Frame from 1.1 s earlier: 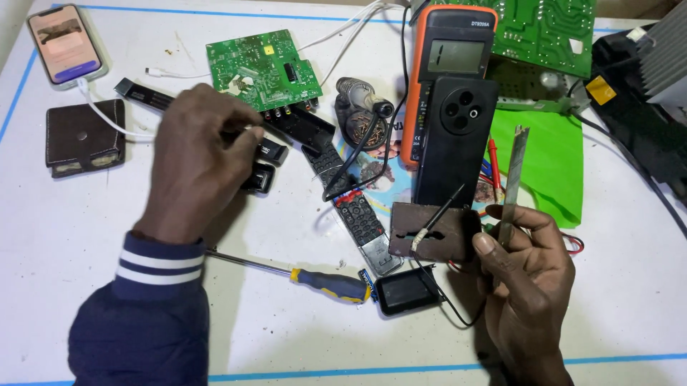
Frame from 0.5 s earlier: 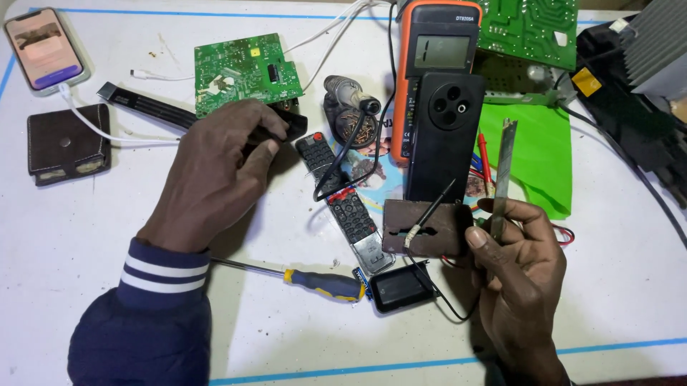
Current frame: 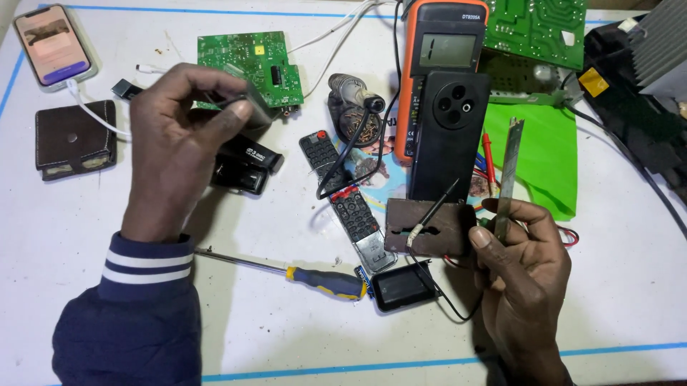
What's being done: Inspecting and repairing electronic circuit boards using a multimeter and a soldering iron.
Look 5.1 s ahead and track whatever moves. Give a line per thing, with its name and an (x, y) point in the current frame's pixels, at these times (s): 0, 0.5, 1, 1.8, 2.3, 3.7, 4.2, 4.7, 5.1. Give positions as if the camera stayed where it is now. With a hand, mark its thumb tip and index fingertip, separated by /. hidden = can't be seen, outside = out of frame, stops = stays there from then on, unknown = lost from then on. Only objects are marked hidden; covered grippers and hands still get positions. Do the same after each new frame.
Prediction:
narrow green and orange remote circuit board: (507, 193) (514, 191) (527, 195) (525, 193) (529, 194) (426, 231) (429, 226) (444, 221) (465, 212)
black remote back shell: (236, 96) (171, 64) (216, 104) (241, 116) stops
left hand: (246, 106)/(239, 96) (123, 47)/(152, 79) (238, 137)/(246, 108) (286, 133)/(285, 125) (322, 165)/(331, 159) (415, 228)/(412, 217) (429, 239)/(432, 213) (434, 242)/(433, 222) (413, 217)/(421, 197)
right hand: (479, 233)/(496, 208) (500, 225)/(486, 199) (525, 219)/(474, 192) (521, 217)/(477, 192) (526, 214)/(478, 190) (430, 264)/(422, 238) (429, 261)/(423, 233) (435, 257)/(434, 243) (468, 248)/(472, 220)

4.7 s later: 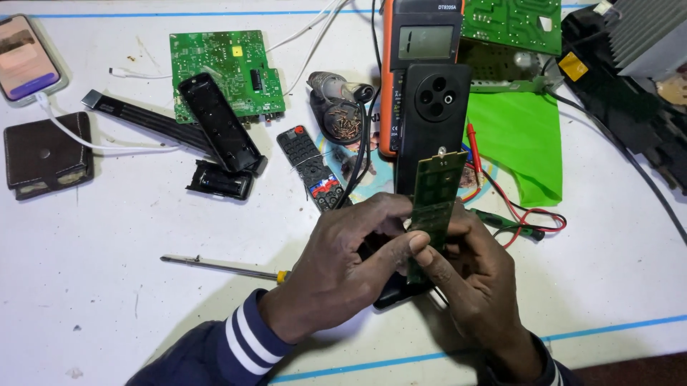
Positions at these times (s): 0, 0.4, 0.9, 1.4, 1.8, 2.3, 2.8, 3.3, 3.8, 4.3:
narrow green and orange remote circuit board: (432, 214) (451, 205) (438, 223) (438, 222) (435, 222) (435, 221) (431, 222) (465, 214) (462, 219) (476, 212)
black remote back shell: (220, 123) (220, 123) (220, 123) (220, 123) (220, 123) (220, 123) (220, 123) (220, 123) (201, 116) (204, 125)
left hand: (421, 237)/(420, 217) (398, 214)/(406, 193) (361, 193)/(391, 174) (371, 191)/(389, 174) (373, 193)/(388, 179) (371, 193)/(388, 176) (369, 194)/(389, 175) (185, 88)/(170, 84) (216, 131)/(175, 84) (280, 165)/(301, 139)
right hand: (425, 252)/(424, 237) (457, 240)/(459, 212) (451, 242)/(453, 196) (454, 239)/(459, 197) (442, 239)/(451, 207) (441, 241)/(449, 206) (439, 242)/(448, 209) (465, 233)/(456, 208) (459, 230)/(453, 212) (467, 227)/(456, 211)

